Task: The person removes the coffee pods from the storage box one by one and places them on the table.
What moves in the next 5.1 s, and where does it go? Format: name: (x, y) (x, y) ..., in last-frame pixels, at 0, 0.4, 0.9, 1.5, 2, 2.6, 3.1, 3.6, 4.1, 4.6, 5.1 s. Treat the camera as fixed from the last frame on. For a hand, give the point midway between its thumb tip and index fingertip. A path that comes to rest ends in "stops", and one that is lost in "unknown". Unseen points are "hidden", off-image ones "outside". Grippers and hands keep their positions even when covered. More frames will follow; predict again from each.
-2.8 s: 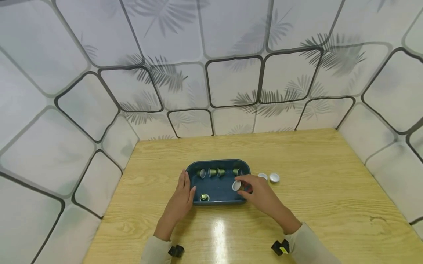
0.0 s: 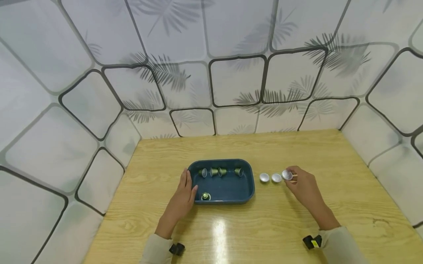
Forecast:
right hand: (285, 176) (287, 175) (287, 177) (286, 178) (286, 178) (291, 179) (278, 175) (252, 174) (235, 182) (222, 189) (210, 190)

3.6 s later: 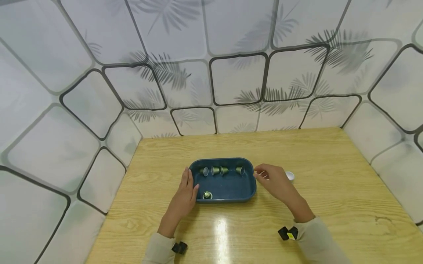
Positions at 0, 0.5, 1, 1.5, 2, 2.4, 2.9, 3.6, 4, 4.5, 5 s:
green coffee pod with silver lid: (208, 195) (208, 195) (208, 195) (208, 195) (208, 195) (207, 194) (208, 192) (213, 191) (214, 190) (215, 187) (216, 186)
right hand: (253, 173) (236, 181) (223, 188) (211, 189) (206, 192) (203, 194) (204, 195) (210, 191) (211, 191) (213, 187) (215, 185)

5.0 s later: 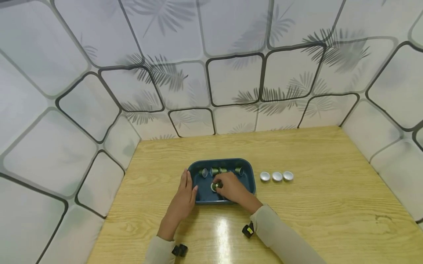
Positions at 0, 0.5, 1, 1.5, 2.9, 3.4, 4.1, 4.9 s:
green coffee pod with silver lid: (215, 187) (218, 186) (220, 189) (220, 189) (225, 185) (227, 184) (237, 181) (253, 179)
right hand: (213, 187) (217, 186) (219, 187) (218, 188) (223, 185) (226, 184) (236, 182) (251, 179)

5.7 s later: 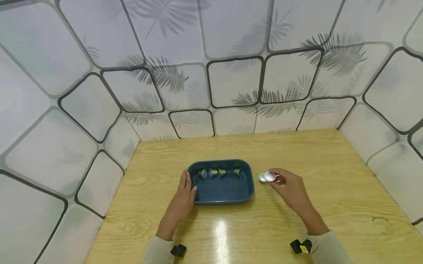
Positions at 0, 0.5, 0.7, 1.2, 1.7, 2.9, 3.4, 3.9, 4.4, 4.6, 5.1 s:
green coffee pod with silver lid: (270, 177) (279, 176) (286, 175) (295, 174) (300, 174) (298, 177) stops
right hand: (269, 177) (279, 177) (284, 176) (293, 174) (299, 175) (297, 177) (297, 178) (307, 177) (285, 170) (274, 171) (256, 174)

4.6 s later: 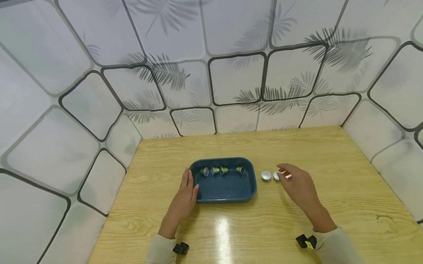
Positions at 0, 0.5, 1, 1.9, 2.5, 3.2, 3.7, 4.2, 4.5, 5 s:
green coffee pod with silver lid: (224, 170) (224, 170) (224, 170) (224, 170) (224, 170) (225, 174) (226, 177) (226, 178) (226, 177) (235, 176)
right hand: (277, 170) (258, 172) (243, 175) (228, 173) (221, 173) (220, 177) (224, 177) (223, 177) (224, 177) (233, 176)

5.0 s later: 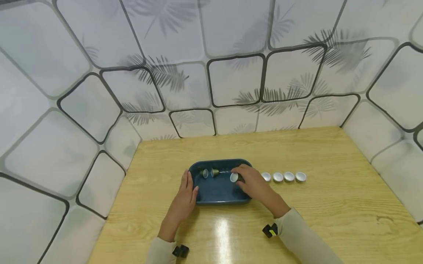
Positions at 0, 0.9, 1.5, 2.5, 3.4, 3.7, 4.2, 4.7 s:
green coffee pod with silver lid: (235, 177) (249, 182) (257, 185) (268, 185) (268, 188) stops
right hand: (233, 177) (246, 182) (255, 184) (266, 185) (267, 188) (267, 189) (267, 189) (274, 189)

